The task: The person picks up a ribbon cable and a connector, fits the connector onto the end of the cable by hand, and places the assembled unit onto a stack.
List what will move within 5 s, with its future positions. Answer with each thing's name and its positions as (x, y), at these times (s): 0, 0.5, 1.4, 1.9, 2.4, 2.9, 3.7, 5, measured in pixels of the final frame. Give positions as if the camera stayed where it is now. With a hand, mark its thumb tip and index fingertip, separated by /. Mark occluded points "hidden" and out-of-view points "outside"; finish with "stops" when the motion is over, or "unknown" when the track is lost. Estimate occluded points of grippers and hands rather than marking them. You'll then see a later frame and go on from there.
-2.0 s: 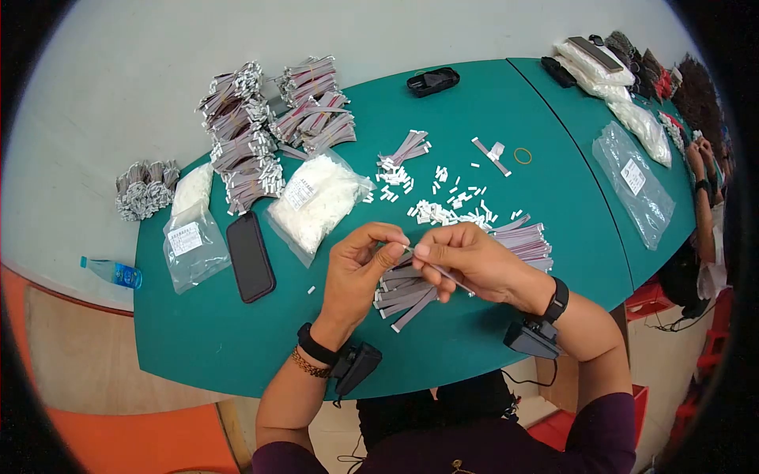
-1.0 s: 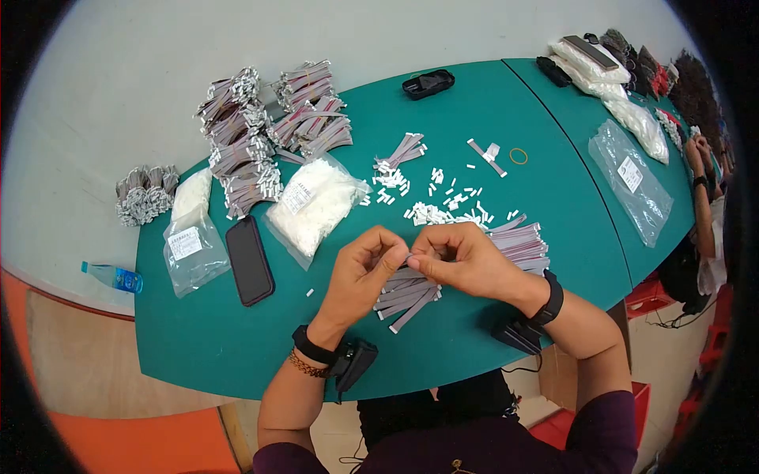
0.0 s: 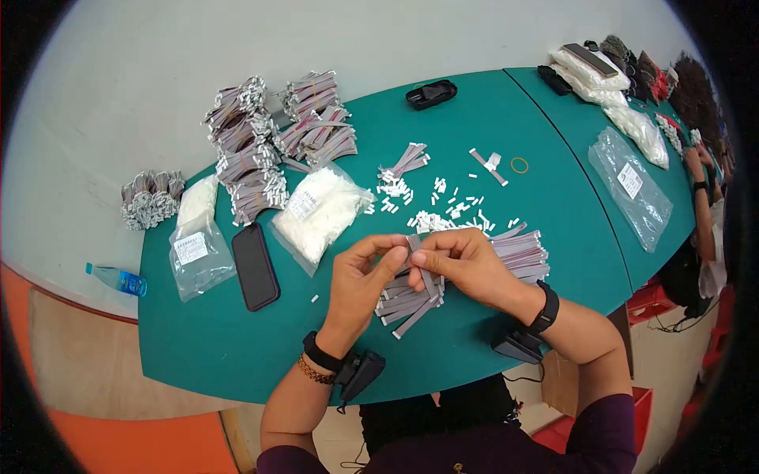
grey ribbon cable: (423, 268) (422, 274) (425, 278) (427, 284) (424, 279) (424, 279) (415, 273) (418, 281)

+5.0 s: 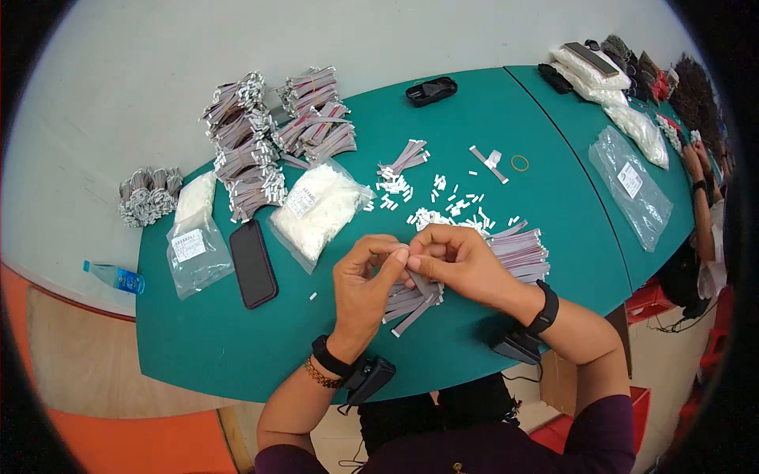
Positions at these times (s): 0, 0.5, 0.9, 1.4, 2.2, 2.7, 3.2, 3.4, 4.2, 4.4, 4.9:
grey ribbon cable: (419, 278) (413, 251) (414, 255) (411, 248) (450, 209) (449, 208) (445, 215) (434, 236) (412, 257) stops
small white connector: hidden hidden hidden hidden hidden hidden (413, 218) (410, 237) (405, 252) stops
left hand: (403, 254)/(404, 252) (400, 250)/(409, 241) (407, 253)/(409, 248) (405, 249)/(409, 249) (405, 230)/(409, 219) (407, 219)/(406, 211) (410, 219)/(409, 209) (402, 237)/(406, 227) (397, 253)/(407, 243) stops
right hand: (414, 258)/(413, 265) (419, 253)/(414, 269) (418, 259)/(414, 273) (419, 254)/(419, 272) (453, 210)/(447, 225) (455, 209)/(448, 225) (453, 218)/(448, 234) (440, 238)/(436, 252) (417, 260)/(417, 271) stops

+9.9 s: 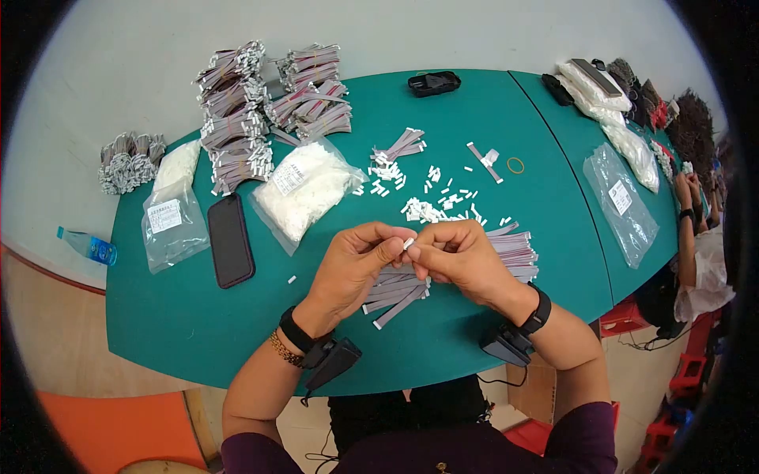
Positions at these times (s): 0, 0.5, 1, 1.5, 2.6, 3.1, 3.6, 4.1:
left hand: (396, 244)/(408, 236) (399, 244)/(412, 237) (397, 233)/(406, 242) (402, 241)/(401, 258) (406, 238)/(404, 257) (404, 242)/(399, 253) (406, 248)/(400, 255) (406, 245)/(400, 260)

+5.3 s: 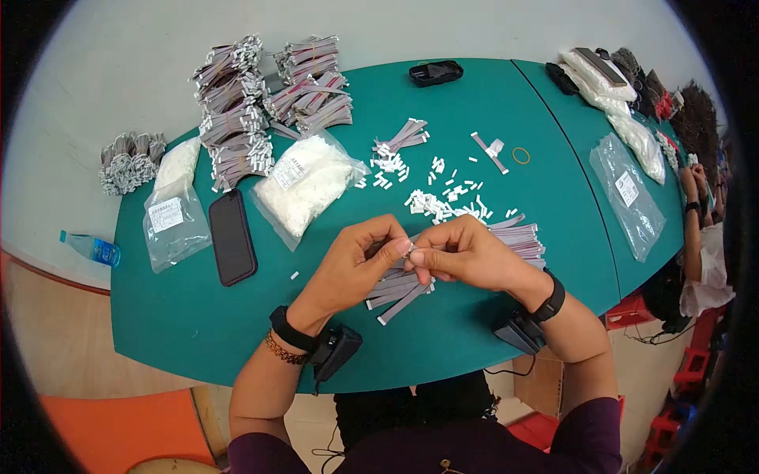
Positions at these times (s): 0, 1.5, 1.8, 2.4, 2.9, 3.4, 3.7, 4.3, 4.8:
grey ribbon cable: (414, 255) (411, 257) (413, 255) (411, 255) (427, 263) (418, 242) (408, 258) (412, 244) (404, 242)
small white connector: (409, 251) (408, 253) (409, 252) (405, 250) (404, 242) (415, 233) (410, 232) hidden hidden
left hand: (410, 245)/(404, 255) (408, 248)/(402, 257) (406, 247)/(400, 256) (405, 245)/(398, 257) (398, 232)/(395, 248) (410, 241)/(408, 232) (406, 240)/(404, 235) (406, 238)/(402, 233) (400, 239)/(393, 233)
right hand: (414, 256)/(413, 272) (415, 261)/(416, 278) (414, 258)/(416, 277) (413, 256)/(412, 273) (415, 252)/(412, 270) (418, 249)/(406, 255) (437, 226)/(433, 233) (428, 234)/(423, 239) (429, 227)/(422, 231)

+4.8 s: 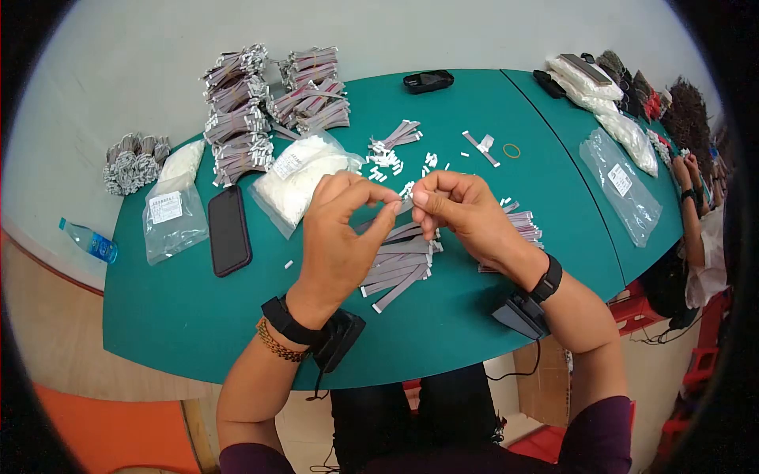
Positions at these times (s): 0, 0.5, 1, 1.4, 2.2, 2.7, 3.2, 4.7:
left hand: (393, 205)/(385, 200) (387, 205)/(382, 198) (393, 209)/(391, 198) (394, 212)/(389, 205) (392, 213)/(387, 212) stops
right hand: (421, 193)/(414, 201) (416, 198)/(412, 205) (417, 199)/(411, 207) (414, 202)/(412, 213) (412, 205)/(408, 214) stops

